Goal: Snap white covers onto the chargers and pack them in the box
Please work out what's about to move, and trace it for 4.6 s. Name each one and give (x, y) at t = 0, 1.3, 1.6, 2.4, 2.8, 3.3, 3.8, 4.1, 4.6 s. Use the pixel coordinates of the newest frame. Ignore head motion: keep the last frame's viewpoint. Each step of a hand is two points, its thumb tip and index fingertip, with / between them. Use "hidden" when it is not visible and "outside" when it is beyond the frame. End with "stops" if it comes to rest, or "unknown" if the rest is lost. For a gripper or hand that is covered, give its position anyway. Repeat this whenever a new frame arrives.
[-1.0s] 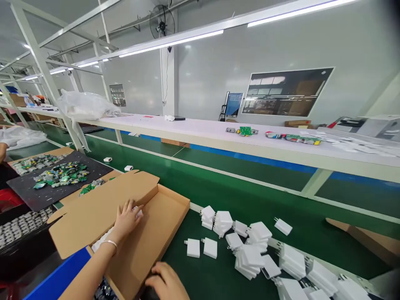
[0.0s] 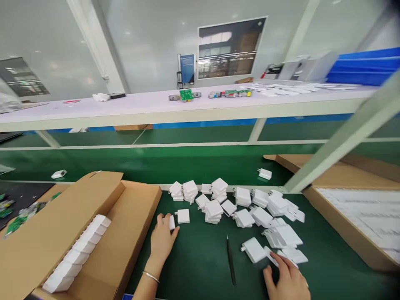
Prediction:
white charger: (171, 223) (208, 258) (204, 254) (204, 258) (204, 250) (202, 255) (200, 248) (197, 252) (198, 257)
white charger cover: (273, 257) (263, 264) (261, 290) (217, 257) (208, 255) (203, 259) (202, 256) (200, 260) (202, 261)
left hand: (173, 226)/(169, 216) (191, 245)/(212, 249) (189, 239)/(210, 250) (193, 250)/(210, 250) (201, 248)/(210, 244) (197, 250)/(209, 247) (198, 246)/(206, 241) (196, 249)/(204, 246) (197, 249)/(208, 246)
right hand: (270, 265)/(271, 255) (258, 276)/(263, 265) outside/(260, 291) (223, 252)/(223, 249) (213, 249)/(213, 251) (208, 244)/(204, 252) (206, 243)/(205, 237) (202, 251)/(198, 246) (199, 251)/(196, 247)

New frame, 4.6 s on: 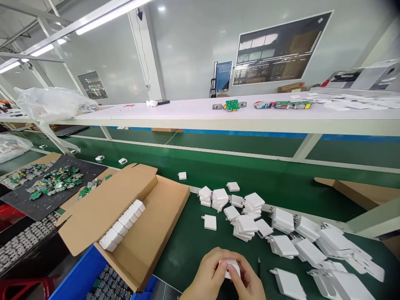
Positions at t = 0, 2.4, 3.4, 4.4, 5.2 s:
white charger: (231, 268) (149, 200) stops
white charger: (182, 176) (251, 169) (250, 241) (244, 244) (248, 245)
white charger cover: hidden outside (283, 271) (237, 251) (241, 259)
left hand: (228, 260)/(240, 261) (247, 178)/(248, 167) (246, 261)/(242, 239) (229, 244)/(238, 246) (233, 249)/(242, 249)
right hand: (229, 263)/(224, 259) outside/(308, 299) (301, 290)/(284, 268) (255, 256)/(244, 239) (246, 254)/(243, 243)

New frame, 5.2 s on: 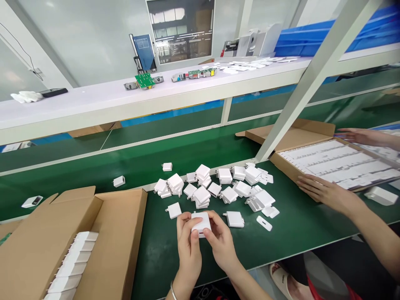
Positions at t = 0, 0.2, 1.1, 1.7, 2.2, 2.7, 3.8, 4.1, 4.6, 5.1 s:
white charger: (201, 223) (198, 222) (206, 231) (102, 224) (91, 229) stops
white charger cover: (202, 232) (200, 232) (203, 242) hidden hidden hidden hidden hidden hidden hidden
white charger: (119, 181) (119, 181) (119, 181) (119, 181) (119, 181) (195, 160) (206, 210) (207, 224) (201, 230) (202, 226)
white charger cover: (264, 223) (264, 223) (264, 223) (264, 223) (261, 221) (259, 220) (261, 228) (253, 225) (203, 231) (203, 234)
left hand: (194, 229)/(201, 222) (193, 230)/(199, 222) (195, 233)/(202, 220) (108, 222)/(106, 217) (129, 187)/(128, 184) (195, 165)/(190, 163) (196, 213)/(192, 198) (206, 227)/(202, 213) (195, 235)/(201, 224) (192, 235)/(200, 223)
right hand: (203, 227)/(200, 218) (203, 227)/(198, 217) (198, 239)/(205, 223) (226, 240)/(224, 229) unknown

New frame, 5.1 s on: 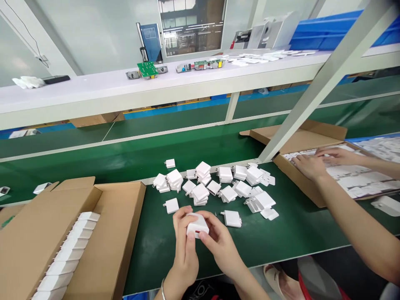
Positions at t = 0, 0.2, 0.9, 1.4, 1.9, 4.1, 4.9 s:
white charger: (197, 224) (200, 222) (196, 225) (185, 228) (176, 236) (93, 210) (93, 210)
white charger cover: (198, 232) (200, 232) (199, 235) (189, 238) (179, 246) hidden hidden
white charger: hidden hidden hidden hidden hidden (137, 181) (196, 238)
white charger cover: hidden hidden hidden hidden hidden (266, 217) (251, 226)
left hand: (187, 231)/(196, 220) (190, 230)/(198, 219) (192, 231)/(197, 226) (188, 234)/(194, 227) (181, 239)/(175, 223) (149, 188)/(139, 179) (198, 243)/(197, 223)
right hand: (199, 231)/(195, 217) (201, 233)/(199, 214) (200, 228)/(196, 219) (194, 230)/(191, 221) (184, 251)/(177, 230) (264, 218)/(266, 212) (261, 223)/(245, 219)

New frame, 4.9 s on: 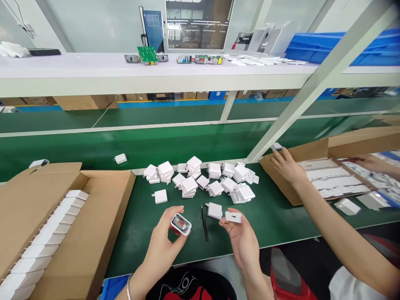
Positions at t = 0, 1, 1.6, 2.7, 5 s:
white charger: (181, 224) (179, 219) (181, 220) (179, 218) (149, 222)
white charger cover: (233, 217) (185, 227) (183, 224) (182, 230) (157, 229)
white charger: (39, 163) (39, 163) (39, 163) (39, 163) (153, 159)
left hand: (182, 229)/(184, 211) (178, 233)/(184, 215) (176, 223)/(186, 218) (175, 224)/(176, 214) (148, 225)/(148, 220)
right hand: (241, 214)/(228, 211) (192, 223)/(194, 227) (192, 216)/(186, 218) (181, 224)/(182, 216) (162, 166)/(158, 159)

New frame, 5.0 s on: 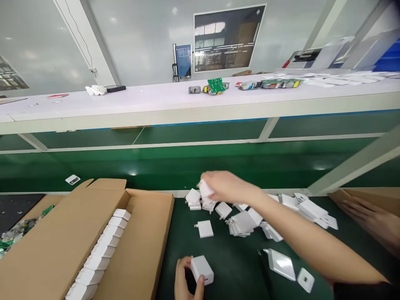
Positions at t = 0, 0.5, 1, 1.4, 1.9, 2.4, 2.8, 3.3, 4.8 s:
white charger: (202, 269) (193, 277) (216, 297) (230, 295) (203, 271) (127, 207) (124, 208) (151, 226) (151, 226)
white charger cover: (206, 277) (194, 279) outside (227, 299) (205, 274) hidden hidden hidden hidden
white charger: (206, 187) (197, 224) (201, 224) stops
white charger: (281, 264) (281, 264) (281, 264) (281, 264) (281, 264) (281, 264) (281, 264) (281, 264) outside
white charger cover: (306, 280) (306, 280) (306, 280) (306, 280) (306, 280) (306, 280) (309, 281) (317, 280) outside
left hand: (197, 270)/(193, 261) (186, 274)/(185, 263) (202, 297)/(197, 267) (189, 278)/(202, 253) (202, 266)/(191, 246) (135, 204)/(125, 204) (134, 207)/(117, 203) (255, 269)/(266, 269) outside
right hand: (211, 195)/(206, 185) (209, 230)/(194, 216) outside/(212, 276) (232, 290)/(236, 271) outside/(224, 290) (346, 284)/(343, 276) (319, 290)/(303, 269) (322, 281)/(314, 278) outside/(264, 298)

